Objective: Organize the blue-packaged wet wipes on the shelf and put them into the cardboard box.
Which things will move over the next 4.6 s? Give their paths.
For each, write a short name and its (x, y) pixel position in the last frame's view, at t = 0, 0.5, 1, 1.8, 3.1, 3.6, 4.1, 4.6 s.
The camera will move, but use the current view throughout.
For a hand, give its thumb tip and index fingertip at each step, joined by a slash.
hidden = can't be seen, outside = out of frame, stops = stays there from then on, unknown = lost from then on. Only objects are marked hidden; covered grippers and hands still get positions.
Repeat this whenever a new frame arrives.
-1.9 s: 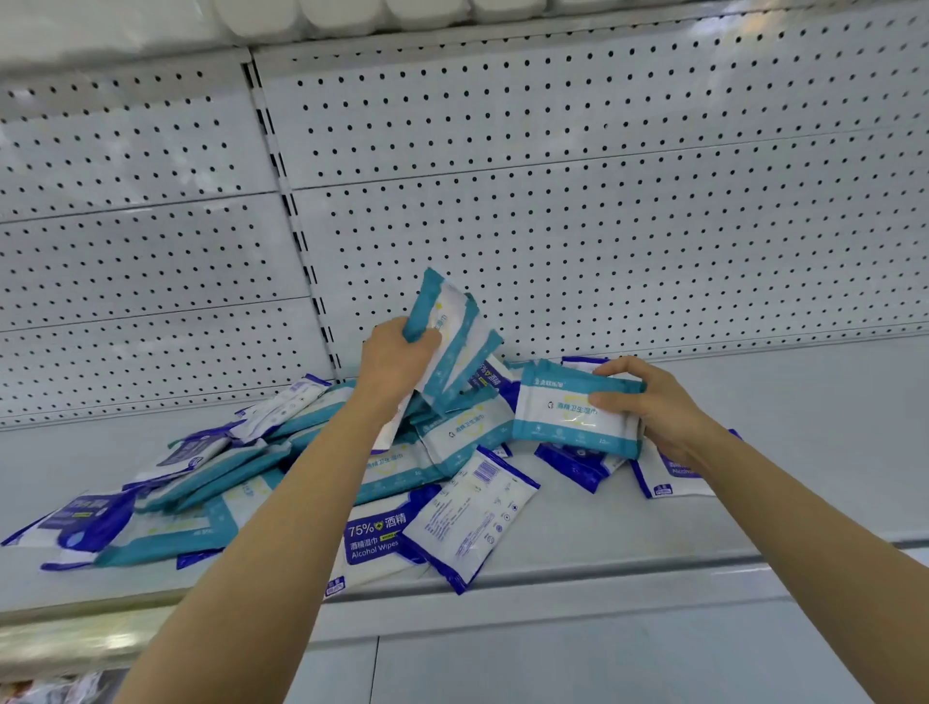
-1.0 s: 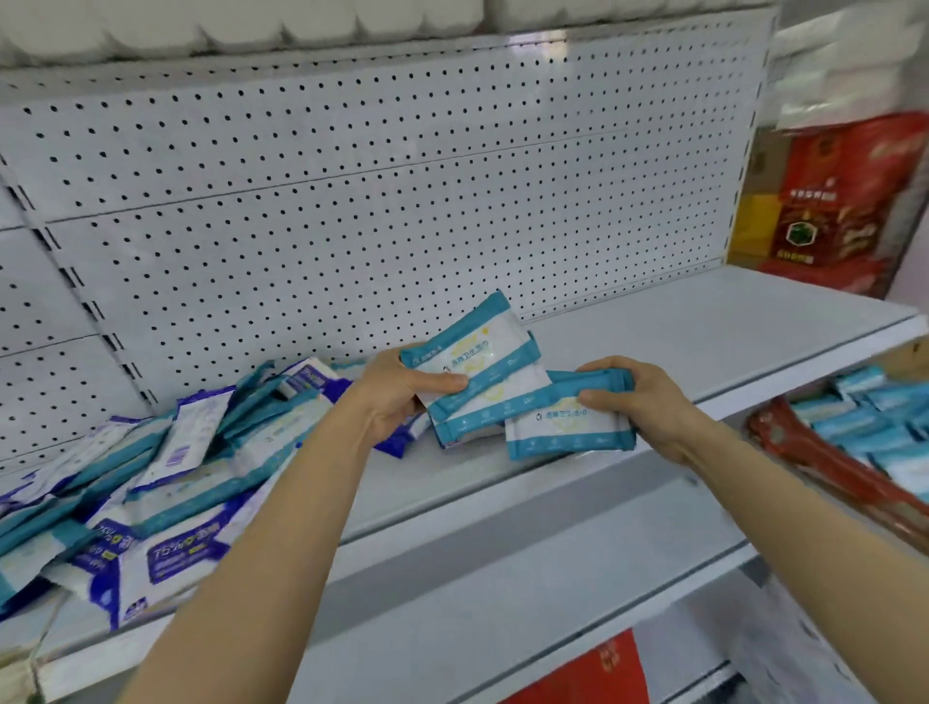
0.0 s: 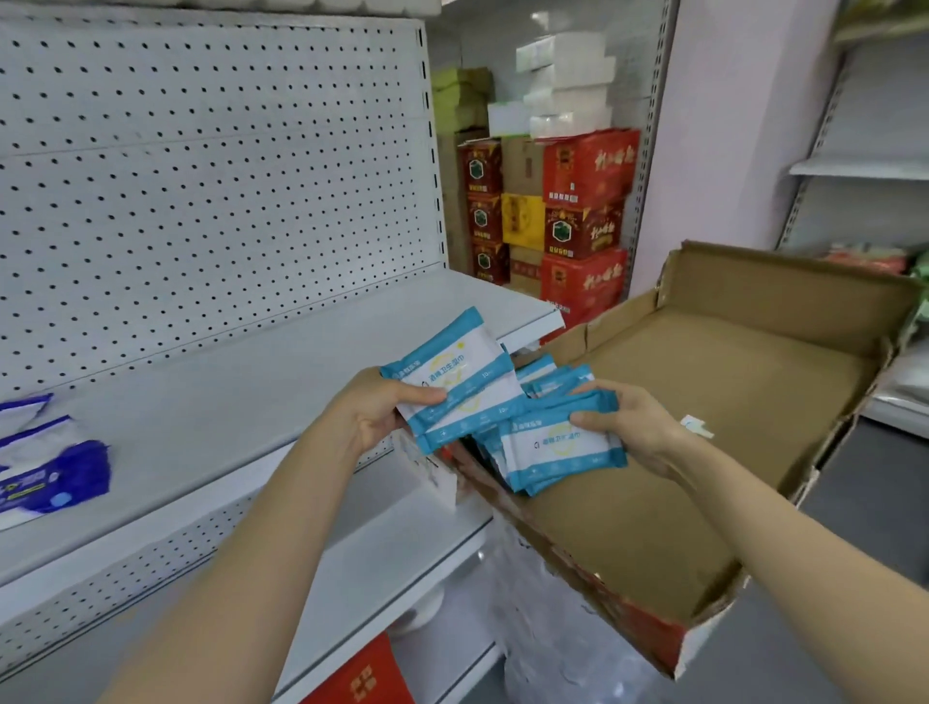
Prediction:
fanned bunch of teal wet wipe packs: (457, 380) (548, 449) (571, 459) (569, 464) hidden hidden hidden hidden
small stack of teal wet wipe packs: (560, 441) (626, 425) (618, 431) (610, 430) hidden hidden hidden hidden
left hand: (447, 402)/(445, 379) (551, 460)/(529, 442) (598, 491)/(559, 428) (589, 486)/(548, 424) outside outside outside outside
right hand: (570, 418)/(569, 399) (629, 410)/(626, 395) (626, 440)/(602, 398) (612, 447)/(585, 397) outside outside outside outside

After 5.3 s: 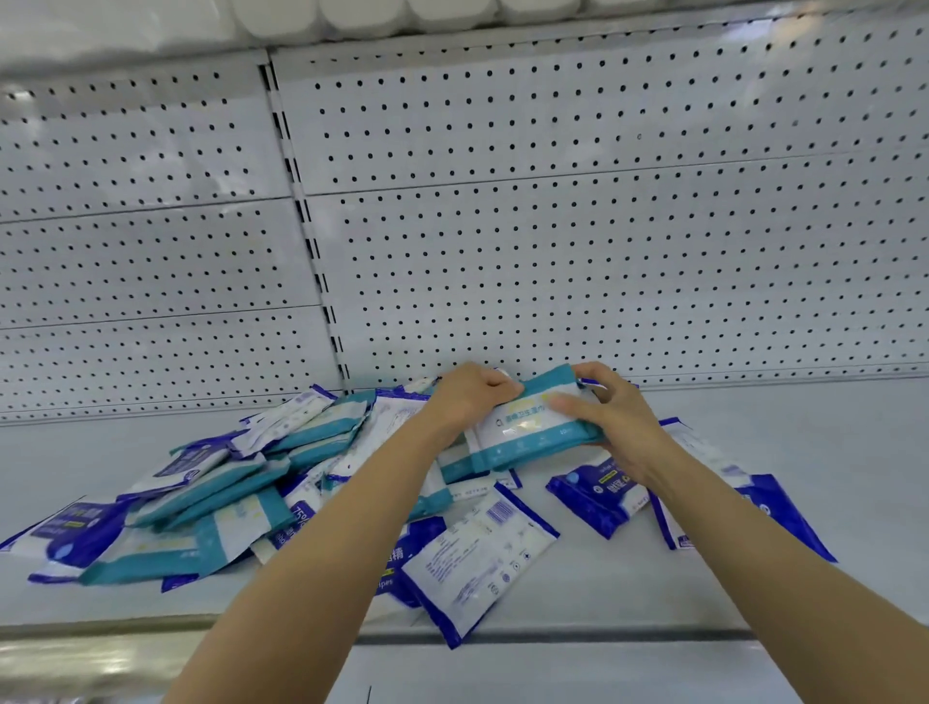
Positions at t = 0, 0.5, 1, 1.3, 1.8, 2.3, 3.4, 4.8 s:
stack of teal wet wipe packs: (530, 421) (564, 413) (617, 381) (613, 397) (609, 403) (622, 410) (622, 421) hidden
teal and white wet wipe pack: hidden hidden (459, 397) (461, 398) (475, 359) hidden (451, 421) outside
teal and white wet wipe pack: hidden (511, 451) (511, 451) (511, 451) (511, 451) (511, 451) (477, 462) hidden
left hand: (522, 382)/(515, 400) (468, 420)/(463, 424) (475, 427)/(461, 437) (472, 415)/(442, 406) (455, 343)/(449, 344) (505, 413)/(506, 386) (438, 402)/(439, 389) outside
right hand: (551, 394)/(557, 381) (583, 403)/(589, 369) (635, 383)/(650, 358) (633, 396)/(644, 369) (629, 398)/(640, 372) (642, 402)/(655, 378) (647, 418)/(663, 387) unknown

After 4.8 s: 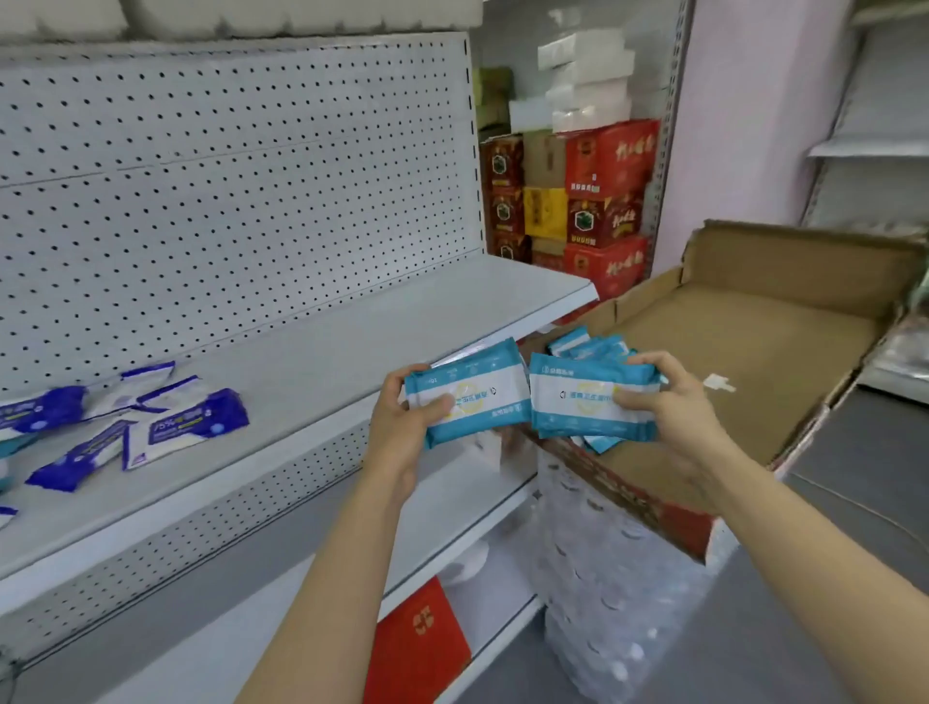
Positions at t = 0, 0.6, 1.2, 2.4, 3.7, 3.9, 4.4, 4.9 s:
stack of teal wet wipe packs: (592, 398) (679, 349) (628, 424) (645, 413) (645, 413) (645, 413) (645, 413) hidden
teal and white wet wipe pack: (469, 392) (542, 370) (527, 384) (614, 369) (603, 430) (608, 432) (608, 424) (608, 424)
teal and white wet wipe pack: (472, 404) (567, 360) (596, 361) (629, 353) (635, 423) (639, 425) (664, 424) hidden
left hand: (455, 403)/(432, 372) (549, 357)/(529, 338) (570, 366)/(543, 355) (599, 373)/(589, 368) (638, 434)/(606, 389) (641, 434)/(608, 387) (567, 461)/(540, 427) outside/(269, 676)
right hand: (611, 393)/(626, 368) (693, 353)/(699, 330) (621, 416)/(619, 399) (672, 340)/(668, 331) (678, 399)/(655, 374) (676, 409)/(653, 379) (606, 411)/(584, 397) (385, 606)/(370, 577)

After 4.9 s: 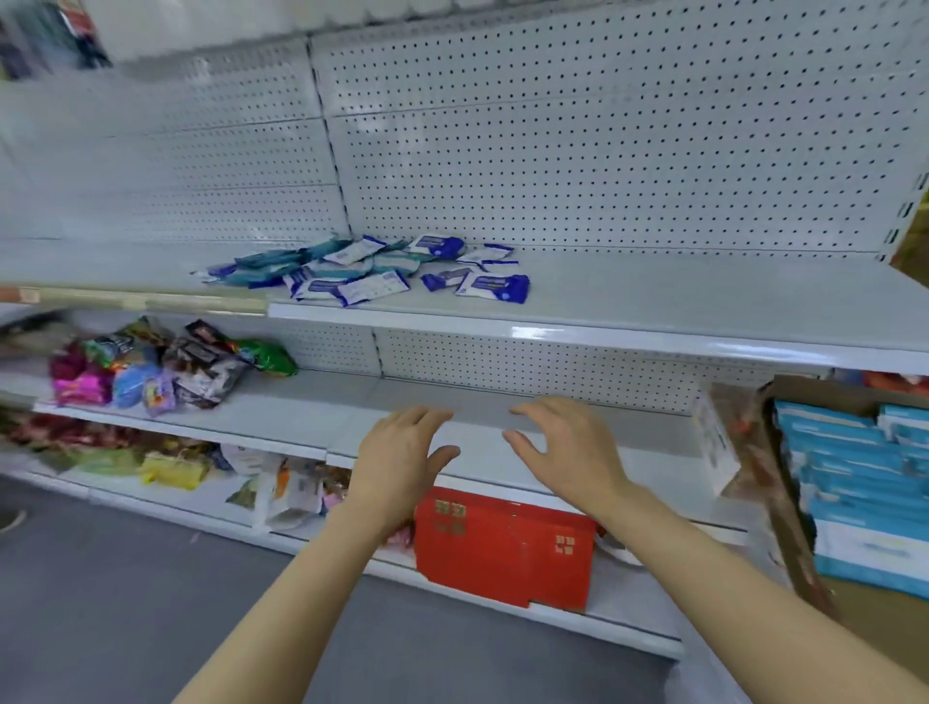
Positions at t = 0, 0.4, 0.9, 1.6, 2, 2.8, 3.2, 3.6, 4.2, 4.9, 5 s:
thick stack of teal wet wipe packs: (269, 260) (269, 260) (269, 260) (285, 260) (282, 239) (316, 238) (313, 233) (298, 222) (328, 235) (317, 247) (313, 247)
left hand: (453, 450)/(444, 416) (358, 390)/(352, 366) (298, 315)/(295, 299) (272, 268)/(274, 259) (257, 229)/(257, 234) (268, 219)/(277, 228) (272, 216)/(286, 223) (275, 227)/(270, 217) (285, 285)/(298, 262) (258, 283)/(240, 280) (258, 284)/(244, 275)
right hand: (510, 432)/(516, 416) (387, 380)/(389, 366) (344, 314)/(346, 303) (290, 264)/(291, 257) (286, 240)/(300, 222) (325, 232)/(337, 224) (313, 230)/(322, 224) (307, 221)/(318, 221) (322, 226)/(336, 219) (311, 238)/(328, 230) (307, 238)/(322, 231)

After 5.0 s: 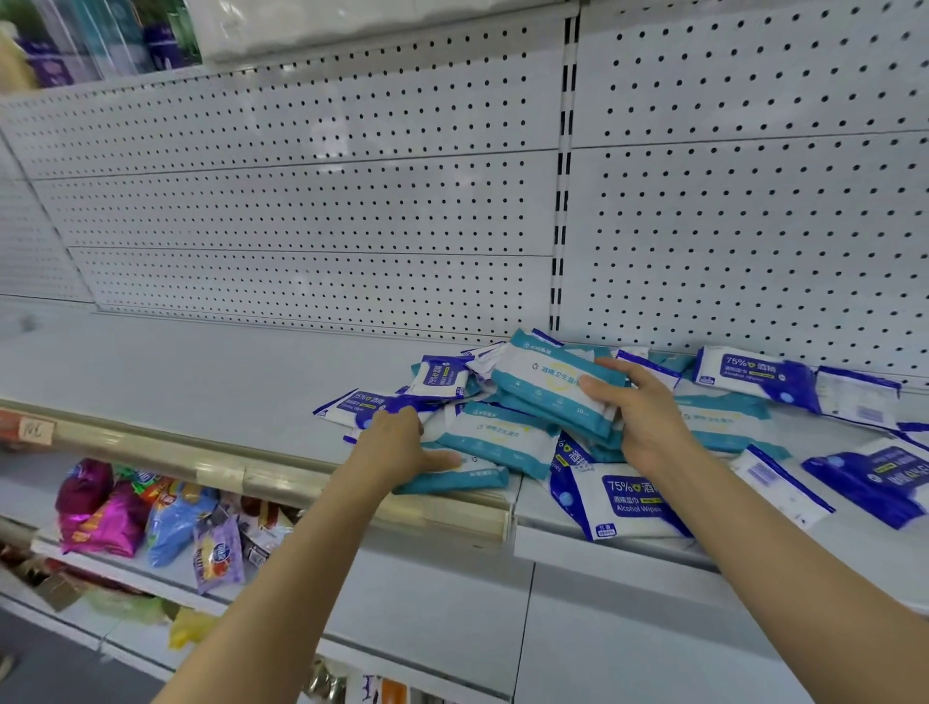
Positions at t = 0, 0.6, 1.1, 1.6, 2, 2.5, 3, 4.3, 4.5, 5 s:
thick stack of teal wet wipe packs: (559, 385) (573, 379) (615, 402) (784, 465) outside hidden hidden hidden hidden hidden
teal and white wet wipe pack: (453, 470) (449, 417) (499, 448) (632, 460) outside hidden hidden hidden hidden hidden
teal and white wet wipe pack: (499, 438) (506, 450) (499, 460) (607, 456) outside outside hidden hidden hidden hidden
left hand: (460, 458)/(417, 427) (440, 420)/(439, 403) (501, 435)/(482, 403) (609, 438)/(589, 389) outside outside unknown
right hand: (575, 380)/(588, 359) (593, 379)/(608, 365) (639, 400)/(655, 380) (816, 465)/(839, 432) outside unknown

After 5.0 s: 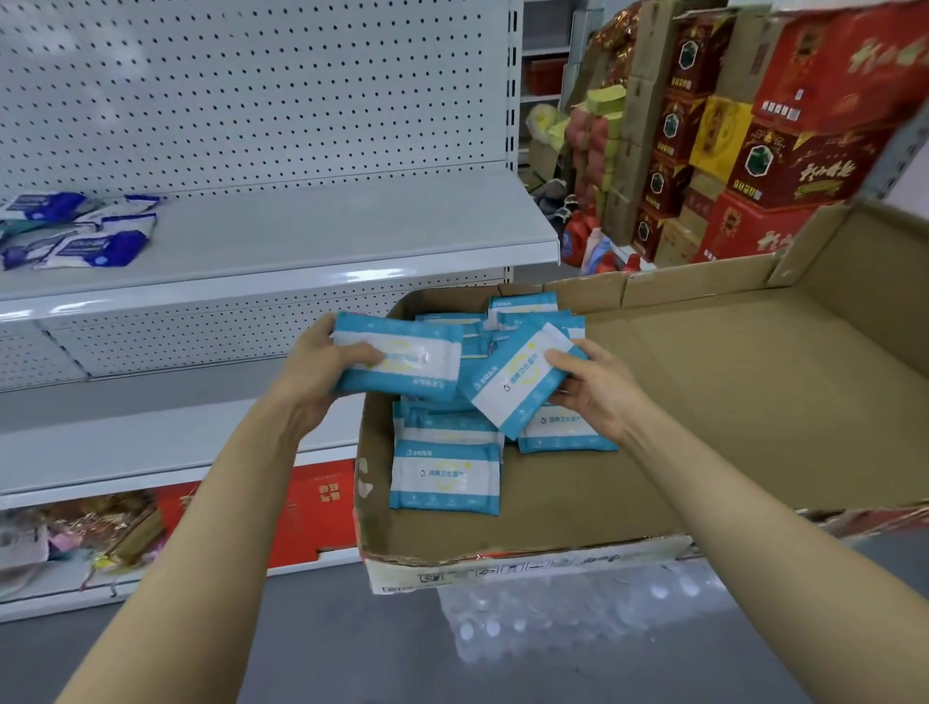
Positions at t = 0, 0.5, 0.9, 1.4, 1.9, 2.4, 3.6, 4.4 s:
teal and white wet wipe pack: (524, 376) (556, 382) (558, 398) (565, 442) (555, 439) (535, 446) hidden hidden
teal and white wet wipe pack: (398, 356) (455, 437) (450, 463) (473, 452) (474, 466) (446, 492) hidden hidden
left hand: (382, 358)/(369, 328) (446, 422)/(433, 391) (476, 451)/(484, 431) (468, 490)/(491, 412) (471, 488)/(474, 410) (303, 426)/(291, 384) outside outside
right hand: (543, 354)/(546, 346) (573, 376)/(576, 360) (578, 400)/(584, 367) (586, 446)/(589, 413) (548, 443)/(562, 399) (385, 411)/(397, 384) outside outside

